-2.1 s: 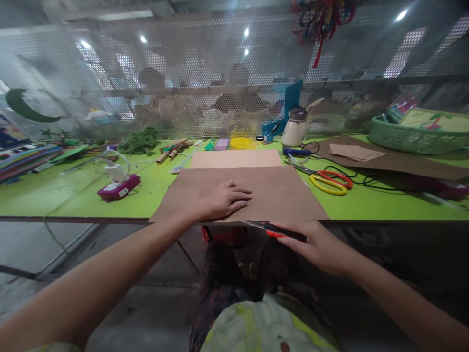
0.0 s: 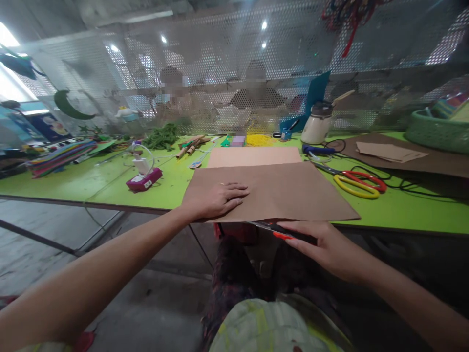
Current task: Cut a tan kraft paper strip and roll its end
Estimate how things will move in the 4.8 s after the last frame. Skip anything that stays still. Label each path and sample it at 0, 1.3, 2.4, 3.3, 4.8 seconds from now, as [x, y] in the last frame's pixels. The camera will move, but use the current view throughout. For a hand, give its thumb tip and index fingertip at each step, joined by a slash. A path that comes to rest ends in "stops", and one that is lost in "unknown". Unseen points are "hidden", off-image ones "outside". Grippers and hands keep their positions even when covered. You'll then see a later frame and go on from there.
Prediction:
red and black utility knife: [284, 233] [241, 234] [231, 236] [231, 238] [215, 240]
left hand: [243, 201]/[252, 194] [243, 203]/[252, 196] [211, 201]/[218, 196] [204, 205]/[214, 199] [203, 204]/[214, 198]
right hand: [290, 241]/[276, 225] [245, 241]/[233, 228] [233, 242]/[224, 230] [234, 245]/[223, 232] [219, 250]/[209, 237]

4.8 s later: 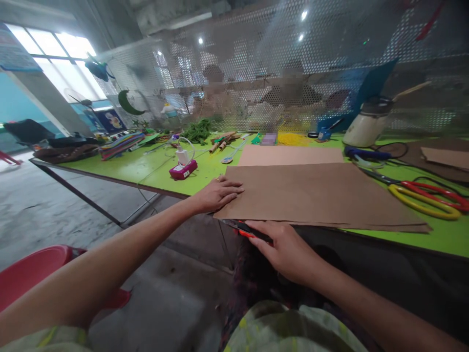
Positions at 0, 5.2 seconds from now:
large brown kraft paper sheet: [305, 194] outside
left hand: [236, 196]/[246, 191] [294, 158]/[294, 160]
right hand: [253, 241]/[243, 227] outside

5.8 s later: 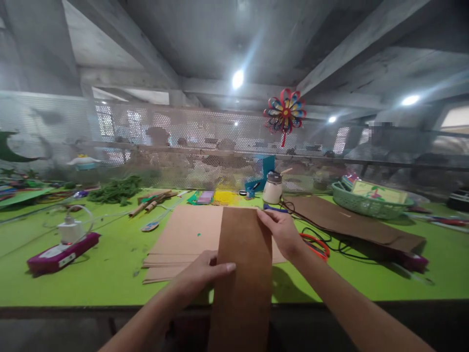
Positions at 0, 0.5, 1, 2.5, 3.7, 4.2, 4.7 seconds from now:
brown kraft paper strip: [243, 279] [242, 281] [245, 269] [247, 258] [245, 270] stops
left hand: [237, 262]/[245, 256] [237, 229]/[238, 231] [239, 230]/[242, 227] [238, 233]/[240, 237] [245, 241]/[243, 249] [244, 239]/[239, 253] [242, 234]/[241, 250]
right hand: [259, 212]/[251, 212] [246, 228]/[242, 228] [249, 231]/[247, 228] [253, 234]/[252, 237] [244, 242]/[248, 248] [249, 230]/[248, 244] [247, 238]/[249, 245]

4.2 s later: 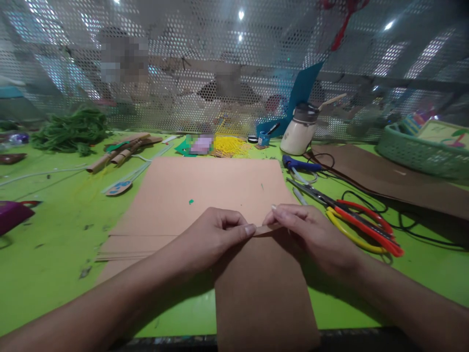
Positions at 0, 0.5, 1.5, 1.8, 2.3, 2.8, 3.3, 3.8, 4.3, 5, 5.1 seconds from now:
brown kraft paper strip: [265, 293] [268, 297] [267, 291] [267, 286] [270, 280] [276, 304] outside hidden [265, 337] hidden hidden
left hand: [262, 229]/[251, 246] [261, 222]/[255, 245] [253, 221]/[248, 237] [257, 223]/[258, 223] [250, 215]/[249, 221] [260, 218]/[268, 224] outside/[294, 239] unknown
right hand: [272, 213]/[269, 233] [267, 225]/[268, 233] [272, 216]/[277, 229] [272, 226]/[272, 220] [294, 198]/[271, 195] [285, 256]/[283, 259] [285, 280]/[292, 295] unknown

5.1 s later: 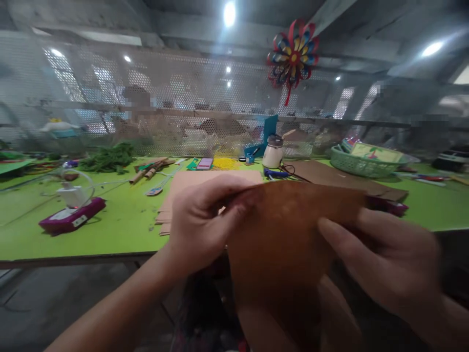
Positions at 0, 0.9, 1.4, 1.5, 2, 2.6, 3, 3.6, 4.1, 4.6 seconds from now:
brown kraft paper strip: [282, 269] [249, 223] [254, 214] [254, 213] [257, 214] [254, 223] stops
left hand: [255, 198]/[262, 195] [238, 190]/[242, 186] [243, 191]/[245, 189] [243, 191]/[245, 189] [238, 198]/[243, 198] [250, 198]/[248, 210] [248, 202]/[249, 213] stops
right hand: [314, 235]/[332, 258] [253, 188]/[250, 189] [255, 190]/[252, 189] [255, 191]/[254, 190] [261, 192]/[260, 192] [257, 200]/[253, 199] [251, 204]/[249, 204] [251, 200]/[253, 206] stops

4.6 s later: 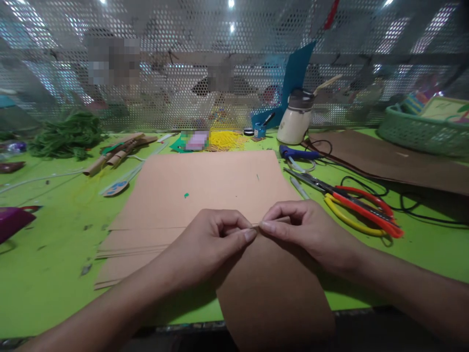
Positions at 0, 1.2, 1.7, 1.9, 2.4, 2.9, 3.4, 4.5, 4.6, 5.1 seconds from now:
brown kraft paper strip: [274, 290] [275, 290] [277, 292] [276, 291] [271, 284] [282, 295] [284, 304] [296, 295] [299, 296] [269, 284]
left hand: [262, 234]/[259, 247] [263, 235]/[256, 247] [263, 236]/[259, 256] [261, 234]/[259, 255] [252, 230]/[247, 250] [252, 224]/[242, 256] [262, 240]/[246, 263] [247, 240]/[230, 265] [248, 241]/[234, 259] [232, 214]/[228, 219]
right hand: [262, 227]/[265, 235] [261, 233]/[263, 237] [259, 237]/[261, 238] [261, 235]/[262, 237] [278, 194]/[274, 203] [265, 223]/[269, 230] [258, 237]/[261, 245] [278, 212]/[287, 220] [279, 209]/[289, 216] [278, 201]/[282, 207]

